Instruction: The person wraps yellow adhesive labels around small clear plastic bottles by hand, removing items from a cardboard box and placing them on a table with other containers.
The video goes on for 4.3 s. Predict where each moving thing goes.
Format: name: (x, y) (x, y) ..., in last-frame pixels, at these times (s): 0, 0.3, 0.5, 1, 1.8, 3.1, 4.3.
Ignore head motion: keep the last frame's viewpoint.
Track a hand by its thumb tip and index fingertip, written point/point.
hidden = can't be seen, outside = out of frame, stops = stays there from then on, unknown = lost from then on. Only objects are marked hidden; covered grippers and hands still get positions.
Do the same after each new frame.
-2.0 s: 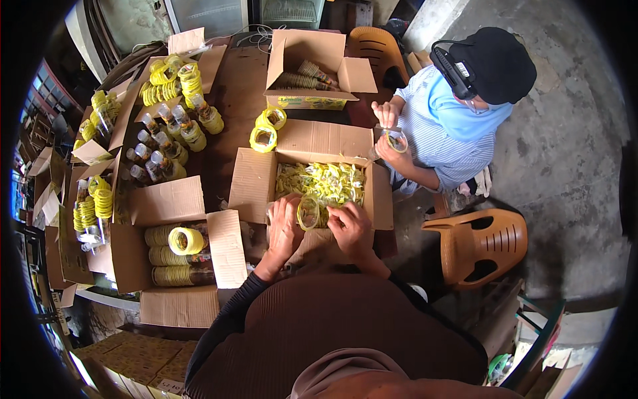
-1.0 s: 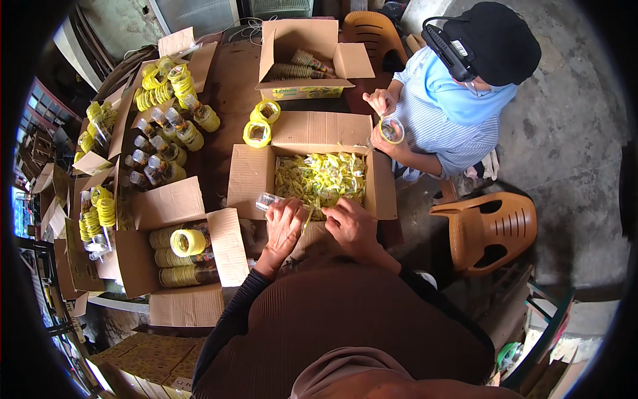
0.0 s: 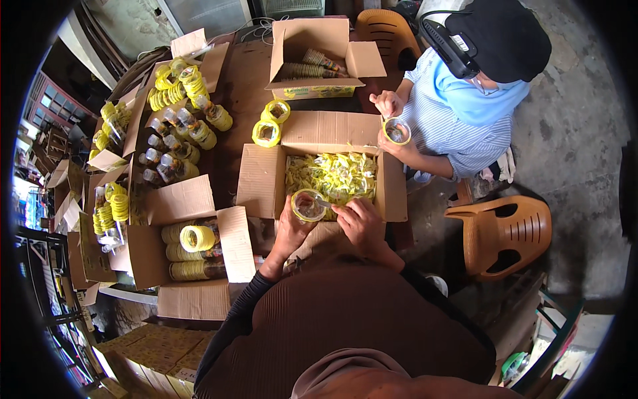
small metal cutter blade: (325, 203) (323, 205) (324, 206) (332, 210) (328, 201) (330, 209) (333, 229)
left hand: (318, 215)/(303, 193) (316, 217)/(304, 197) (316, 217)/(304, 198) (320, 222)/(313, 200) (307, 222)/(302, 195) (315, 211)/(309, 197) (298, 208)/(287, 187)
right hand: (340, 211)/(337, 206) (334, 213)/(332, 206) (330, 206)/(330, 200) (335, 210)/(334, 204) (331, 205)/(332, 197) (333, 212)/(333, 207) (340, 231)/(341, 220)

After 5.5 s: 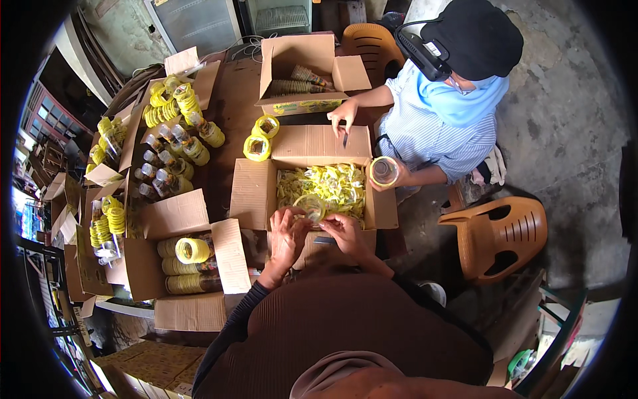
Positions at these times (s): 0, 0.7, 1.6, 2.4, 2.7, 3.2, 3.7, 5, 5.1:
clear plastic cup with yellow rim: (308, 210) (303, 211) (317, 216) (319, 248) (319, 231) (300, 230) (296, 221) (293, 197) (293, 198)
left hand: (310, 225)/(308, 218) (300, 222)/(300, 219) (312, 227)/(309, 205) (313, 262)/(318, 230) (309, 249)/(315, 218) (290, 225)/(289, 218) (288, 218)/(288, 210) (297, 224)/(307, 211) (297, 224)/(306, 211)
right hand: (321, 221)/(320, 220) (336, 199)/(340, 198) (330, 209)/(329, 206) (326, 231)/(321, 224) (330, 225)/(331, 222) (320, 230)/(321, 222) (333, 231)/(336, 225) stops

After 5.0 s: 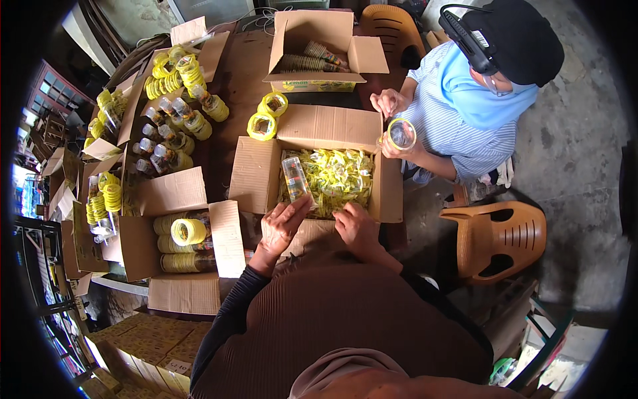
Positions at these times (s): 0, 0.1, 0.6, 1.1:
clear plastic cup with yellow rim: (296, 183) (297, 183) (298, 198) (311, 213)
left hand: (298, 211)/(310, 199) (299, 210)/(309, 199) (291, 203)/(296, 194) (300, 206)/(304, 198)
right hand: (337, 219)/(336, 214) (339, 219)/(339, 214) (334, 225)/(335, 222) (329, 203)/(327, 201)

